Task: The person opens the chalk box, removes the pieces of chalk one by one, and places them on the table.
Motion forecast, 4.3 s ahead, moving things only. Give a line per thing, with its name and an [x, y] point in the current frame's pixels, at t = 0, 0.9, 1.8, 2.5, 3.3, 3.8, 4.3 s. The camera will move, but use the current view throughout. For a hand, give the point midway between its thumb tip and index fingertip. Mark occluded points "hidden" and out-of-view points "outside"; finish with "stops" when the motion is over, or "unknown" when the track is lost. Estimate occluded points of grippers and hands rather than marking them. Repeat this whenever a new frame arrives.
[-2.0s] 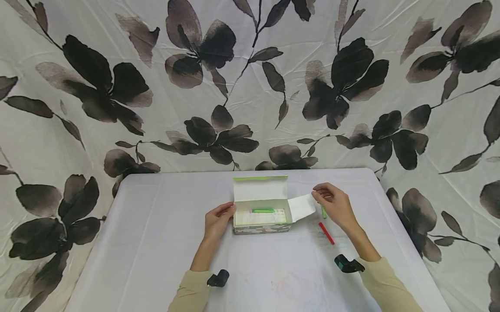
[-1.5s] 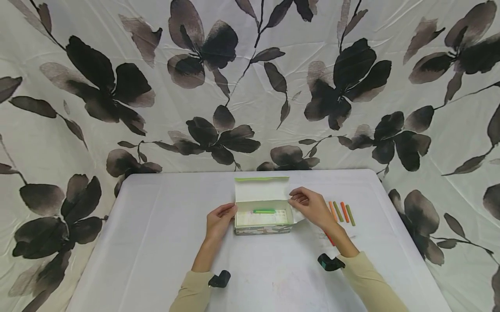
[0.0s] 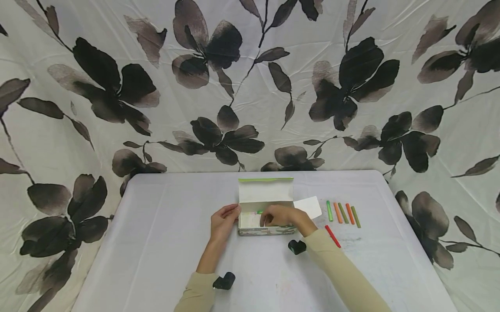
light green chalk stick: hidden [265, 217] [289, 202] [319, 203] [343, 220] [344, 232] [339, 235]
right hand: [257, 225] [261, 218] [282, 204] [311, 203] [333, 217] [335, 229] [331, 233]

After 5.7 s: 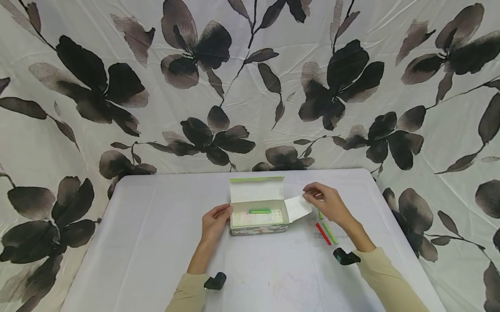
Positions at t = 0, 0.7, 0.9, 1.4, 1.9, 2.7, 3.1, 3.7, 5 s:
pale yellow chalk stick: hidden hidden hidden hidden hidden [257, 215] [264, 206] [283, 200] [332, 216]
right hand: [295, 193] [266, 204] [260, 208] [252, 218] [251, 224] [250, 216] [257, 207] [273, 200] [321, 209]

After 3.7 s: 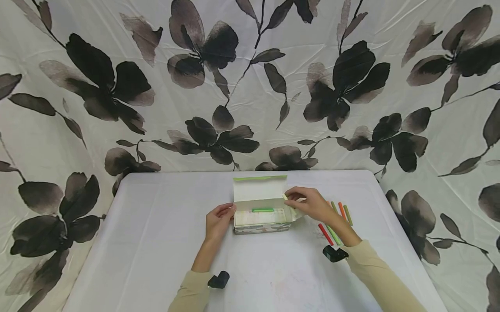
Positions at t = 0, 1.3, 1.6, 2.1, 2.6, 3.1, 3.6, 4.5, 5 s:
pale yellow chalk stick: [287, 200] [335, 216] [340, 224] [342, 233] stops
right hand: [277, 200] [324, 209] [329, 217] [330, 226] [327, 226] [328, 213] [319, 199] [283, 192] [266, 202]

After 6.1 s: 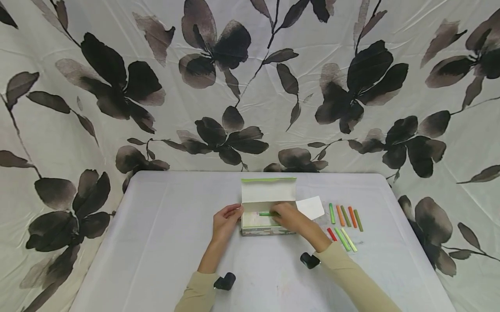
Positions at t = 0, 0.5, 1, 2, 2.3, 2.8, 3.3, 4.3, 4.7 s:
bright green chalk stick: [266, 213] [265, 216] [264, 217] [280, 202] [293, 202] [313, 203] [332, 209] [355, 233] [357, 240]
right hand: [263, 215] [264, 215] [264, 215] [273, 205] [284, 202] [305, 201] [323, 207] [346, 230] [347, 237]

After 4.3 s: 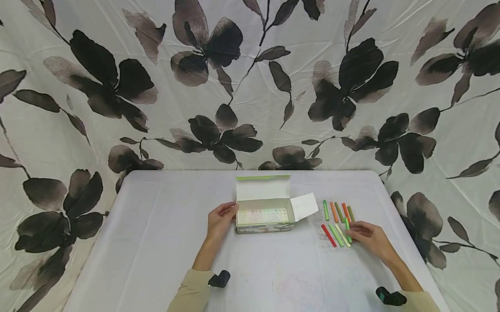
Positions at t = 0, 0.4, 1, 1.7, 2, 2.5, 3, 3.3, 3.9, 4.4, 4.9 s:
right hand: [339, 226] [341, 234] [340, 222] [326, 202] [315, 196] [289, 196] [269, 203] [259, 211] [251, 221] [252, 223] [253, 211]

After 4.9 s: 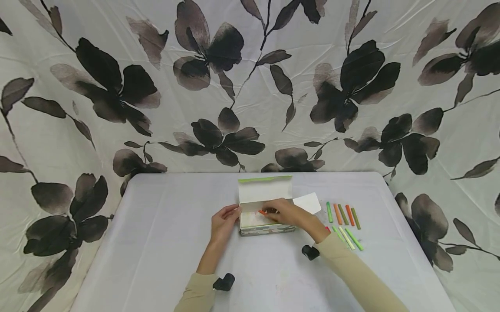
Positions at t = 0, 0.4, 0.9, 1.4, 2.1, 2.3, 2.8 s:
orange chalk stick: [264, 212] [279, 205] [302, 203] [323, 205] [348, 218] [354, 225] [361, 237]
right hand: [256, 213] [269, 205] [290, 200] [312, 201] [338, 213] [343, 219] [349, 232]

